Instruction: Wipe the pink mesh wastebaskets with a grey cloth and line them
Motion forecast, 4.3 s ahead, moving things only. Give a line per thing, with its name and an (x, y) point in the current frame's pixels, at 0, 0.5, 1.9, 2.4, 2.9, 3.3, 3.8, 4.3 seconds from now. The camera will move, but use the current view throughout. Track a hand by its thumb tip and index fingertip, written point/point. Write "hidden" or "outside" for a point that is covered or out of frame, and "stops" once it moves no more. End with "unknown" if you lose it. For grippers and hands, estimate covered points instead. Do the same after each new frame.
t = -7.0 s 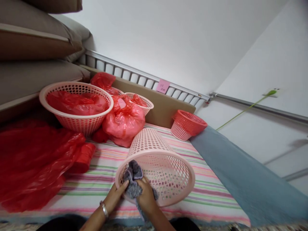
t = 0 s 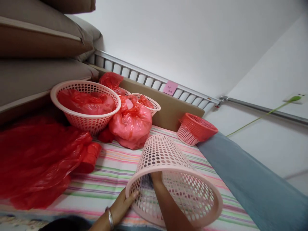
pink mesh wastebasket: (169, 179) (167, 178) (166, 178) (168, 177) (164, 176) (163, 176) (166, 173) (165, 174)
grey cloth: (143, 188) (143, 190) (140, 195) (144, 184) (143, 178) (138, 193) (140, 192) (141, 191)
left hand: (138, 190)/(142, 179) (138, 190)/(140, 178) (135, 186)/(137, 174) (139, 192)/(142, 178) (134, 181)/(137, 172) (133, 182)/(136, 174) (136, 188)/(139, 175) (136, 186)/(138, 175)

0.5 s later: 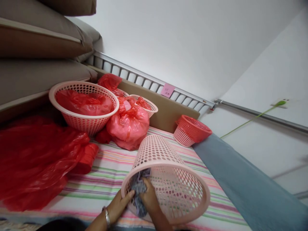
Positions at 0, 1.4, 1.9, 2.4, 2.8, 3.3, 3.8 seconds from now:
grey cloth: (140, 191) (137, 195) (141, 185) (140, 178) (135, 193) (136, 192) (138, 191)
left hand: (134, 190)/(137, 179) (132, 186)/(134, 175) (136, 191)/(138, 179) (130, 181)/(134, 172) (130, 183)/(133, 174) (133, 188)/(136, 175) (133, 186)/(135, 176)
right hand: (141, 189)/(137, 178) (137, 211)/(133, 192) (136, 173)/(136, 168) (139, 164)/(140, 160) (139, 205)/(132, 190) unknown

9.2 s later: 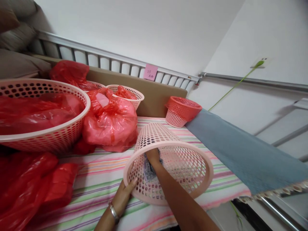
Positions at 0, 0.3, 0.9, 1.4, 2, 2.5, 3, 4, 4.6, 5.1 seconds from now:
pink mesh wastebasket: (165, 163) (163, 163) (163, 164) (166, 164) (157, 168) (168, 201) outside outside outside outside
grey cloth: (150, 168) (147, 168) (146, 183) (149, 174) (145, 203) outside (273, 227) (275, 210) (209, 218) (248, 220)
left hand: (136, 178)/(136, 164) (135, 177)/(134, 165) (136, 178)/(136, 166) (140, 183)/(140, 170) (136, 190)/(133, 177) (130, 215)/(108, 182) (192, 197)/(203, 179) outside/(256, 210) outside/(159, 218) outside/(232, 225)
right hand: (147, 150)/(146, 143) (142, 167)/(141, 158) (144, 167)/(141, 159) (146, 156)/(145, 150) (151, 228)/(145, 204) outside outside/(267, 208) (289, 224)/(280, 213) (213, 204)/(209, 183) outside/(256, 215)

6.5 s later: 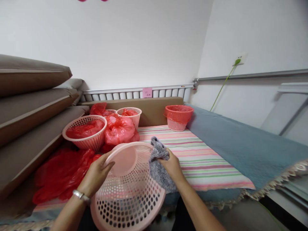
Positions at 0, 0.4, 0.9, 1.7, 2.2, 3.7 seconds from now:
pink mesh wastebasket: (128, 183) (133, 184) (127, 184) (129, 176) (136, 177) (134, 164)
grey cloth: (159, 165) (149, 148) (160, 172) (161, 177) (171, 169) hidden
left hand: (117, 162)/(119, 150) (129, 157)/(139, 146) (113, 166)/(113, 155) (118, 146)/(122, 143) (126, 145)/(130, 142) (125, 141)/(128, 139)
right hand: (157, 158)/(159, 152) (153, 153)/(152, 146) (159, 161)/(161, 155) (162, 165)/(166, 159) (168, 168)/(169, 155) unknown

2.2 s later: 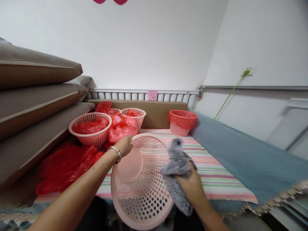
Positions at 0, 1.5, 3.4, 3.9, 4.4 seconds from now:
pink mesh wastebasket: (141, 178) (139, 165) (141, 166) (135, 168) (155, 168)
grey cloth: (177, 173) hidden (139, 163) (144, 183) (194, 190)
left hand: (132, 145)/(136, 142) (131, 140)/(134, 139) (134, 145)/(139, 141) (127, 151)/(133, 147) (135, 155)/(143, 154)

